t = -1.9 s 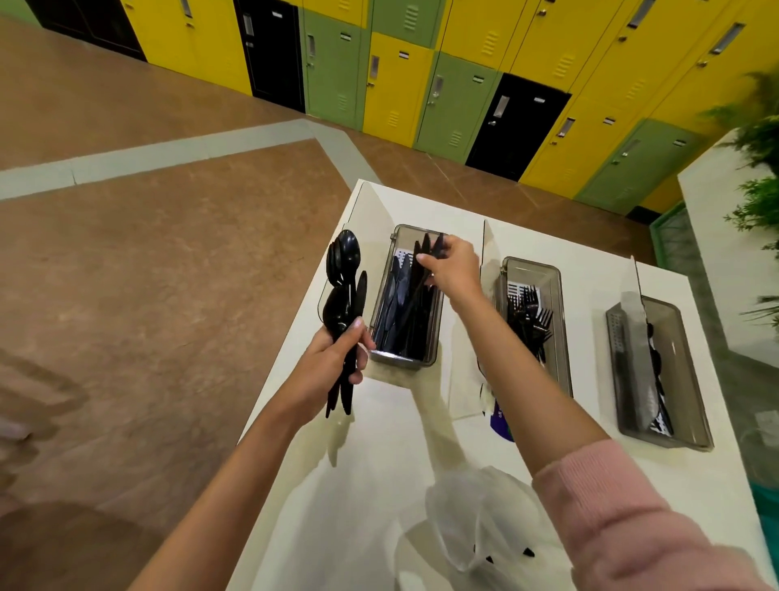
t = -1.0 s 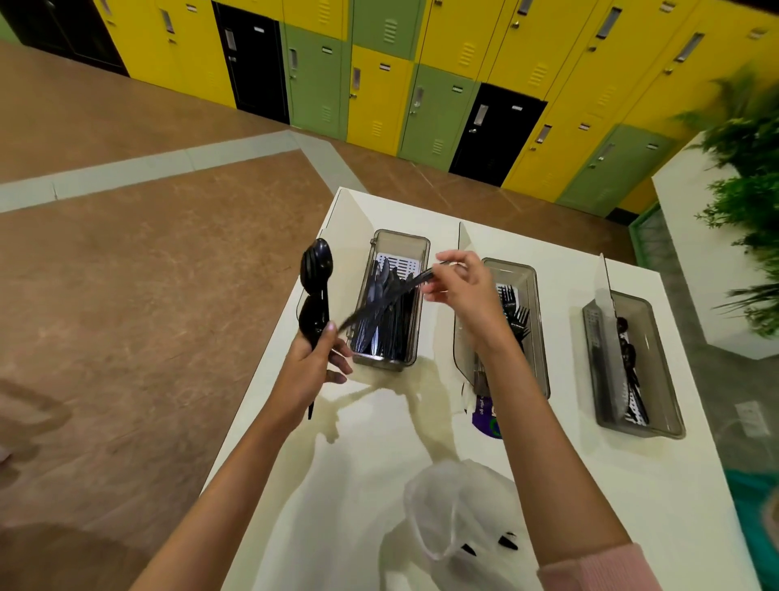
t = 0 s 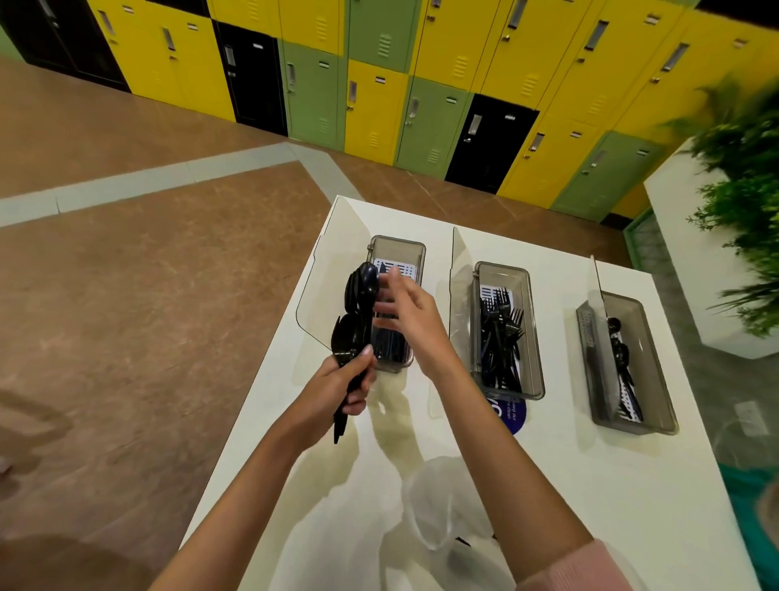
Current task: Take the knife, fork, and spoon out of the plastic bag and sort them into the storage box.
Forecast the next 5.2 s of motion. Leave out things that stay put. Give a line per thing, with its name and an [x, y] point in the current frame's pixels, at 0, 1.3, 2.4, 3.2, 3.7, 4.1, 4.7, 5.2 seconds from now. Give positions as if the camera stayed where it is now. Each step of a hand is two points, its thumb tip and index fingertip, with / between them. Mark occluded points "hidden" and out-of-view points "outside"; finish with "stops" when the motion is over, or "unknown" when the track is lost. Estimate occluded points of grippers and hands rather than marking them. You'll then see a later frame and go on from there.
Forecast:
large bunch of black plastic spoons: [353, 335] [507, 381] [601, 428] [612, 416] [640, 413] [638, 425] [646, 424] [656, 406]
few black plastic forks: hidden hidden [520, 425] [513, 393] [519, 333] hidden hidden hidden
left hand: [374, 349]/[372, 370] [521, 405]/[521, 422] [552, 399]/[559, 392] [537, 358]/[541, 371] [533, 322]/[507, 314] [661, 455]/[632, 443] [643, 440]/[653, 445] [669, 415]/[669, 422]
right hand: [390, 272]/[372, 281] [523, 334]/[508, 323] [563, 388]/[561, 392] [589, 367]/[593, 381] [616, 365]/[621, 377] [625, 370]/[626, 380] [646, 386]/[632, 389] [664, 385]/[650, 378]

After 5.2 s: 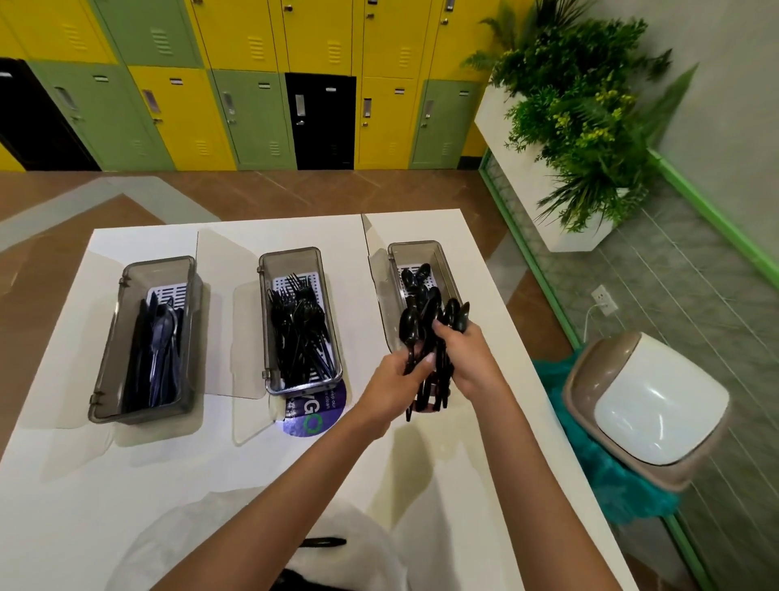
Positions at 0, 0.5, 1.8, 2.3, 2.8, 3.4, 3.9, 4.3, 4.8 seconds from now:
large bunch of black plastic spoons: [430, 347] [439, 310] hidden hidden hidden hidden hidden hidden hidden
small bunch of black plastic cutlery: [310, 567] [310, 567] [310, 567] [265, 564] [263, 560] [261, 581] [269, 571] [275, 564] [277, 464]
left hand: [433, 354]/[441, 359] [428, 329]/[426, 325] [234, 544]/[253, 483] [198, 581]/[244, 490] outside/[219, 490] outside/[231, 493] outside/[234, 506] [151, 577]/[213, 494] [241, 588]/[250, 508]
right hand: [434, 323]/[425, 320] [433, 296]/[433, 289] [264, 572]/[264, 570] [281, 545]/[281, 507] [281, 557]/[275, 518] [282, 550]/[290, 576] [301, 583]/[297, 568] [291, 572]/[284, 582] [268, 500]/[263, 499]

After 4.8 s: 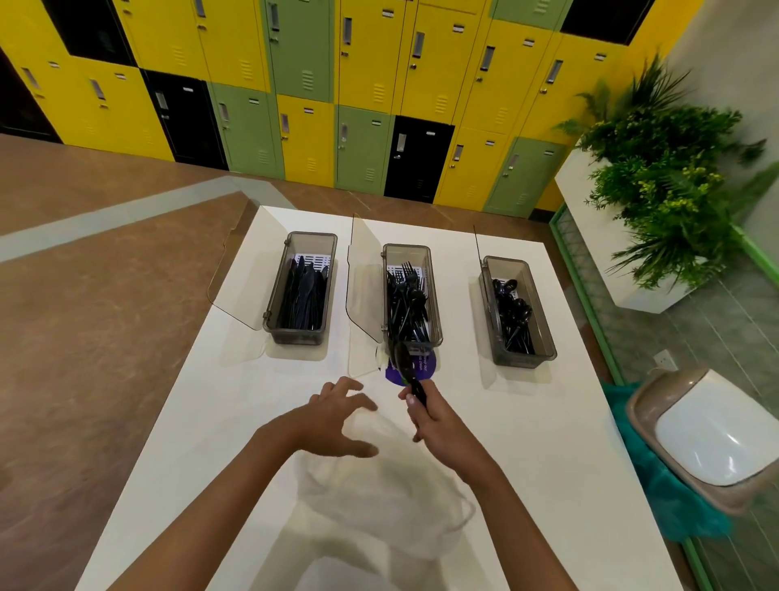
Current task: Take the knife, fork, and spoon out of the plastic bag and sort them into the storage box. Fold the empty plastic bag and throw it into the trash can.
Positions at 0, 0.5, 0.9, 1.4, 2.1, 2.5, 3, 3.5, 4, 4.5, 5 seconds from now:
small bunch of black plastic cutlery: [410, 375] [381, 365] [377, 369] [366, 351] [388, 344] [476, 310] [516, 315] hidden hidden hidden hidden
single black plastic fork: hidden hidden [392, 352] [415, 317] hidden hidden hidden hidden hidden hidden hidden
left hand: [378, 449]/[380, 406] [381, 355]/[401, 362] [379, 348]/[397, 352] [371, 328]/[380, 330] [385, 311]/[399, 323] [447, 293]/[458, 319] [497, 318]/[488, 318] [417, 386]/[403, 384] [350, 443]/[345, 426] [433, 482]/[397, 438] [311, 488]/[317, 479]
right hand: [407, 393]/[399, 395] [383, 389]/[382, 365] [396, 369]/[386, 382] [417, 329]/[402, 341] [395, 353]/[390, 373] [474, 331]/[468, 342] [516, 315]/[514, 322] [481, 389]/[480, 393] [429, 469]/[430, 472] [451, 449]/[453, 456] [465, 493]/[475, 484]

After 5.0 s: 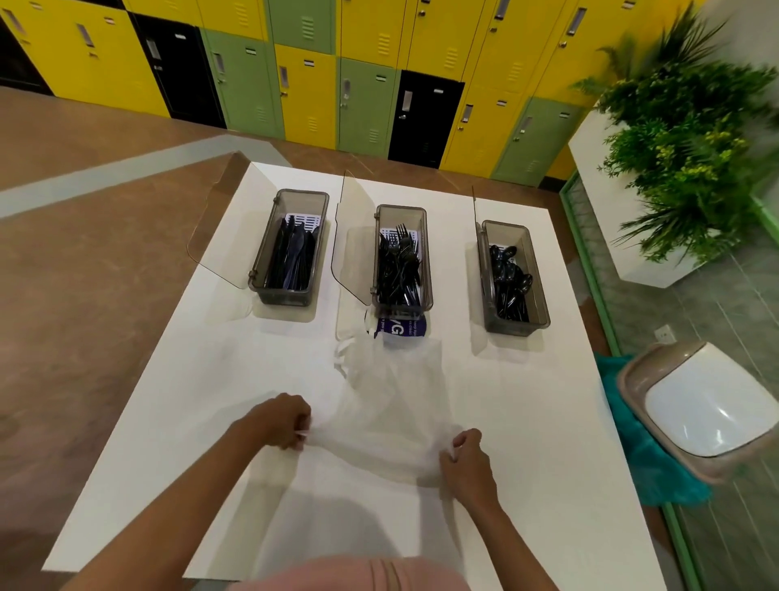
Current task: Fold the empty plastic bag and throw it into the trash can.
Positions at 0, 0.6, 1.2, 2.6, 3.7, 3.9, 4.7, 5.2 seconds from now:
translucent white plastic bag: [389, 408] [389, 408] [389, 408] [389, 408] [389, 408] [389, 408] [399, 390] [370, 367]
left hand: [294, 444]/[300, 435] [377, 431]/[369, 374] [343, 389]/[344, 388] [373, 406]/[366, 365] [384, 414]/[362, 402] [389, 454]/[394, 403] [374, 377]/[369, 381] [342, 413]/[347, 403]
right hand: [447, 454]/[457, 447] [416, 410]/[423, 376] [404, 466]/[415, 420] [401, 404]/[418, 384] [417, 405]/[433, 434] [414, 407]/[433, 415] [404, 387]/[415, 419] [401, 391]/[409, 423]

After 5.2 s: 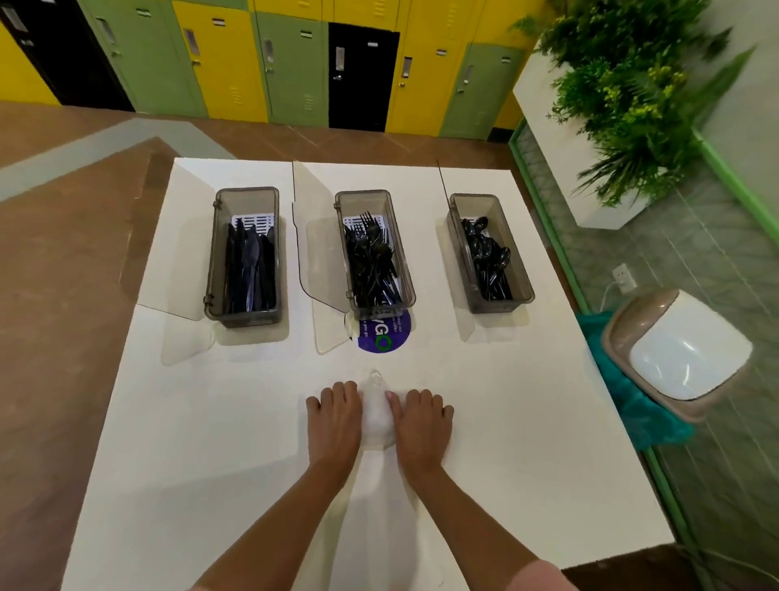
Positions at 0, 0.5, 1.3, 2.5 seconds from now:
translucent white plastic bag: [377, 412] [386, 412] [667, 395] [674, 353]
white trash can swing lid: [689, 346] [689, 346] [689, 346] [700, 327]
left hand: [340, 431]/[344, 420] [371, 377]/[365, 385] [594, 358]/[588, 360] [620, 339]/[603, 327]
right hand: [398, 396]/[411, 425] [402, 390]/[418, 392] [605, 384]/[604, 385] [645, 372]/[649, 370]

